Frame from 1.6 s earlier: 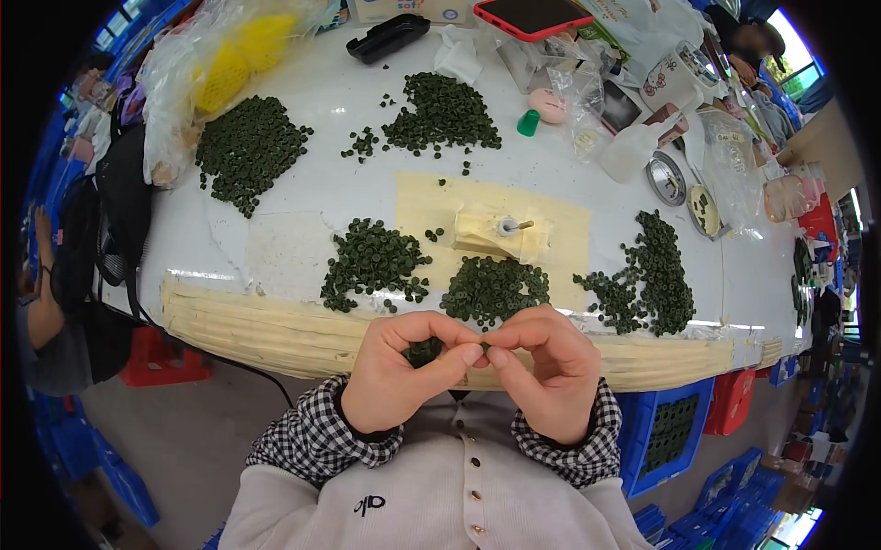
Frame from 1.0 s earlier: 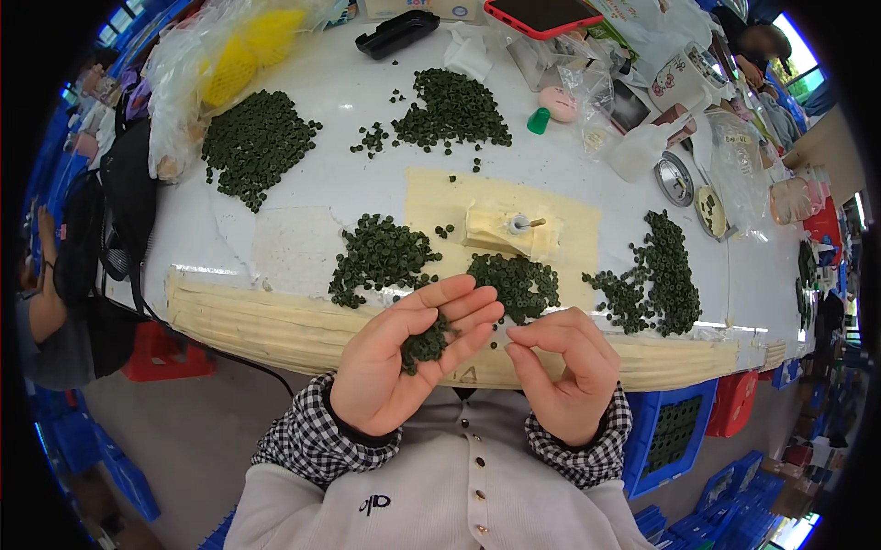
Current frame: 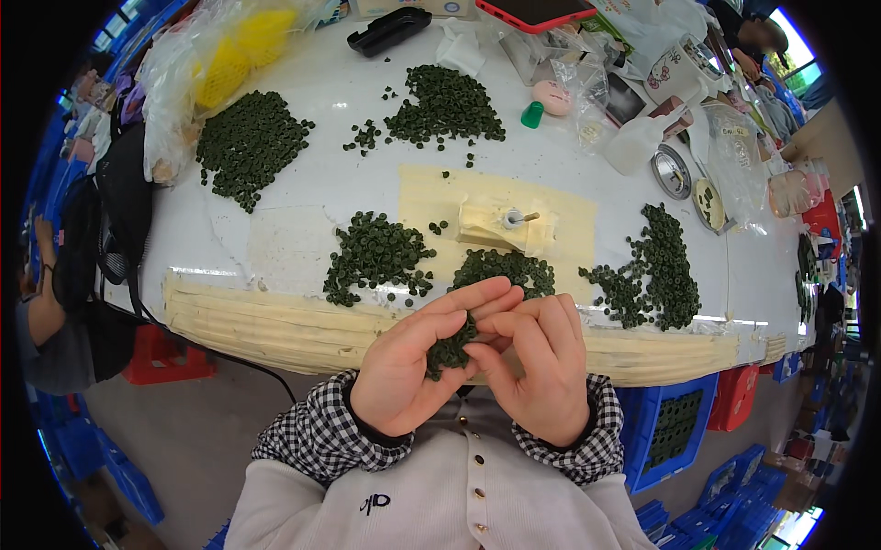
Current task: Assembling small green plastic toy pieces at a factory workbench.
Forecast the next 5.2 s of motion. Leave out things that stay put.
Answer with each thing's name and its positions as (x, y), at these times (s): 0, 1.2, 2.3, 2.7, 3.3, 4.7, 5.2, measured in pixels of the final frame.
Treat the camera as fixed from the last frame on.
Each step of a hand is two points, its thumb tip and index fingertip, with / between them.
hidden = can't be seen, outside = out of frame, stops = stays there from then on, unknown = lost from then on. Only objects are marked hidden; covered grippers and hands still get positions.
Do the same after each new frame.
handful of small green plastic pieces: (450, 348) (466, 361) (420, 326) (428, 329) (437, 338) (451, 357) (446, 349)
small green plastic piece: hidden hidden (472, 321) (484, 324) (499, 334) (507, 373) (504, 353)
left hand: (457, 315)/(499, 285) (479, 321)/(513, 300) (452, 321)/(471, 310) (464, 327)/(479, 314) (482, 340)/(491, 329) (493, 373)/(504, 368) (490, 357)/(502, 354)
right hand: (485, 343)/(494, 326) (500, 330)/(504, 316) (534, 323)/(544, 315) (526, 329)/(531, 316) (513, 336)/(514, 320) (509, 380)/(520, 359) (513, 359)/(517, 344)

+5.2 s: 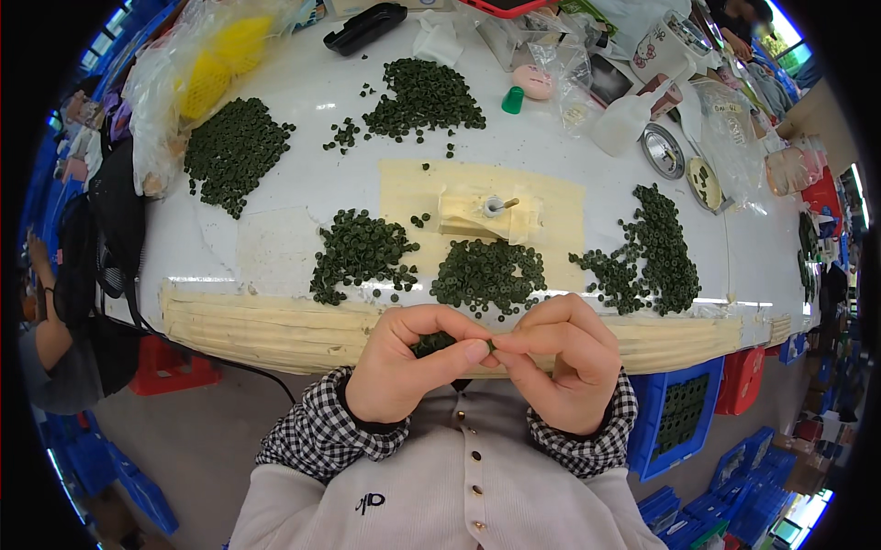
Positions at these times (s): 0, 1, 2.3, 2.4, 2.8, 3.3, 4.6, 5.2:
handful of small green plastic pieces: (432, 344) (433, 351) (402, 326) (415, 329) (437, 343) (425, 332) stops
left hand: (477, 349)/(490, 346) (478, 355)/(482, 348) (389, 279)/(436, 255) (404, 282)/(458, 258) (428, 290)/(486, 276) (458, 328)/(475, 322) (468, 336)/(471, 314) (469, 341)/(476, 322)
right hand: (502, 351)/(503, 335) (502, 358)/(498, 342) (490, 343)/(495, 325) (476, 349)/(484, 332) (479, 327)/(486, 315) (526, 318)/(539, 315) (508, 333)/(507, 309) (492, 341)/(498, 324)

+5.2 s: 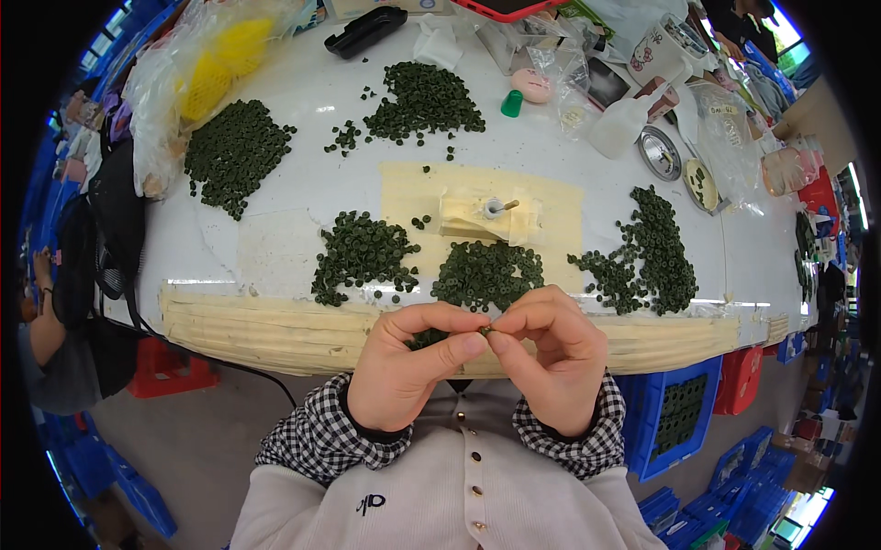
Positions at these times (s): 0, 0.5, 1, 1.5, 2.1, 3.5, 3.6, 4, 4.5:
handful of small green plastic pieces: (427, 338) (421, 333) (432, 346) (432, 345) (430, 350) (375, 328) (377, 326) (387, 319) (432, 337)
small green plastic piece: (486, 331) (475, 324) (488, 355) (490, 342) (486, 344) (431, 304) (402, 276) hidden hidden
left hand: (471, 341)/(477, 322) (459, 334)/(469, 317) (475, 350)/(488, 341) (477, 341)/(493, 343) (471, 345)/(483, 343) (413, 312)/(430, 307) (384, 290)/(402, 288) (381, 272)/(407, 253) (444, 280)/(471, 291)
right hand: (493, 341)/(498, 324) (494, 352)/(488, 326) (493, 356)/(495, 340) (502, 347)/(502, 331) (497, 348)/(499, 336) (503, 342)/(506, 321) (515, 341)/(513, 324) (533, 335)/(526, 329) (523, 338)/(527, 325)

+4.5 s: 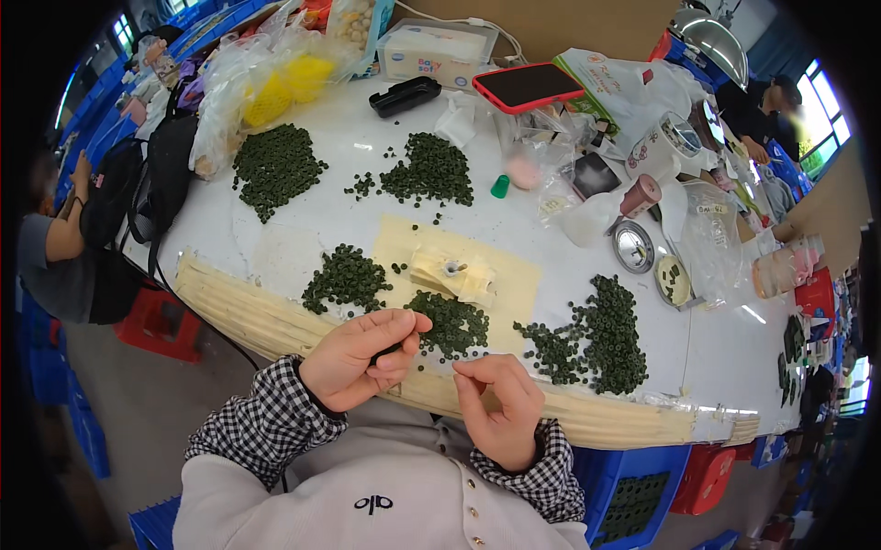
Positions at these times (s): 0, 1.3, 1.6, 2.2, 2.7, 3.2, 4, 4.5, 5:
handful of small green plastic pieces: (384, 353) (400, 358) (400, 356) (397, 327) (392, 318) (389, 315) (390, 322) stops
small green plastic piece: hidden hidden hidden hidden (446, 342) (437, 338) (431, 352) (433, 349) (435, 346)
left hand: (405, 312)/(425, 327) (424, 382)/(441, 391) (418, 392)/(433, 385) (420, 342)/(436, 349) (421, 329)/(442, 332) (420, 339)/(433, 329) (421, 347)/(433, 344) stops
right hand: (460, 378)/(464, 365) (480, 347)/(482, 340) (481, 356)/(477, 333) (476, 357)/(472, 332) (459, 352)/(462, 340) (445, 348)/(449, 336) (433, 361)/(438, 344) (435, 359)/(443, 344) (437, 353)/(447, 344)

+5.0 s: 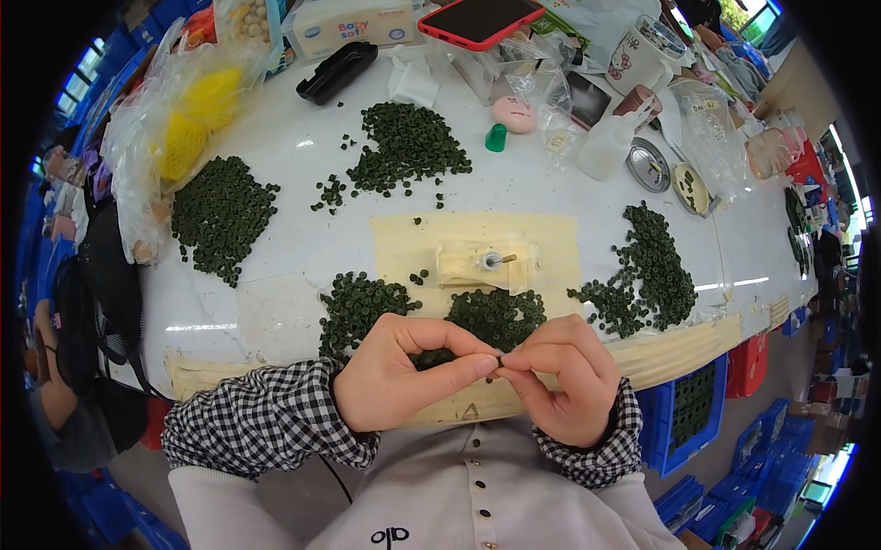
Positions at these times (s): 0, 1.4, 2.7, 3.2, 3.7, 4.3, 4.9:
left hand: (485, 368)/(491, 366) (480, 371)/(484, 370) (485, 387)/(486, 373) (487, 386)/(485, 372) (484, 378)/(486, 366) (481, 384)/(480, 372) (475, 367)/(484, 359)

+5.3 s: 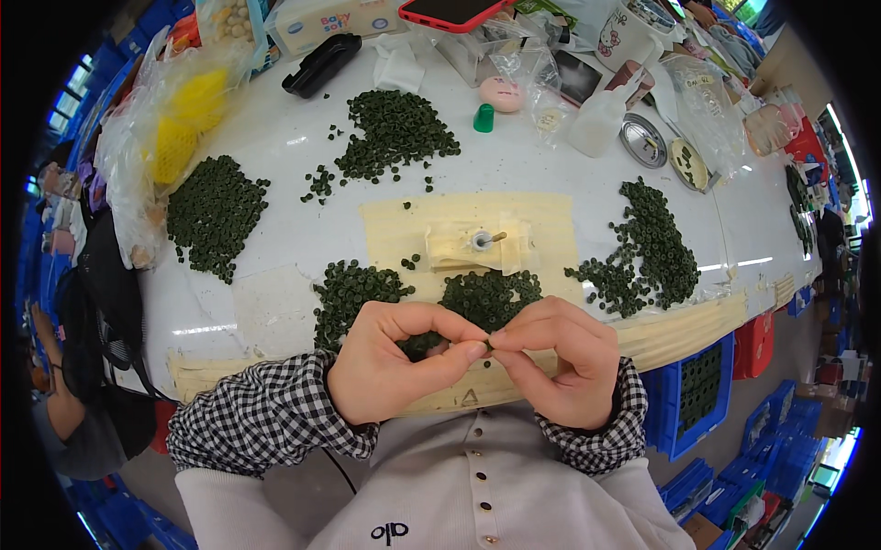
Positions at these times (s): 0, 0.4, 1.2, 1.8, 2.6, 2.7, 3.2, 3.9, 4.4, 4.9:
handful of small green plastic pieces: (420, 345) (420, 347) (380, 339) (353, 355) (390, 343) (395, 347) (423, 357) (421, 354) (425, 357) (414, 350)
small green plastic piece: (489, 344) (490, 346) (444, 335) hidden hidden hidden hidden hidden hidden hidden
left hand: (474, 352)/(482, 342) (474, 358)/(481, 345) (428, 338)/(435, 338) (351, 311)/(386, 292) (409, 340)/(431, 317) (419, 351)/(436, 329) (477, 361)/(483, 345) (456, 349)/(479, 343) (464, 350)/(478, 358) (453, 343)/(474, 332)
right hand: (504, 348)/(503, 338) (504, 349)/(503, 334) (517, 347)/(517, 335) (511, 338)/(515, 328) (492, 348)/(502, 338) (503, 344)/(517, 336) (499, 352)/(513, 342) (487, 363)/(501, 354) (482, 360)/(492, 350) (491, 358)/(494, 347)

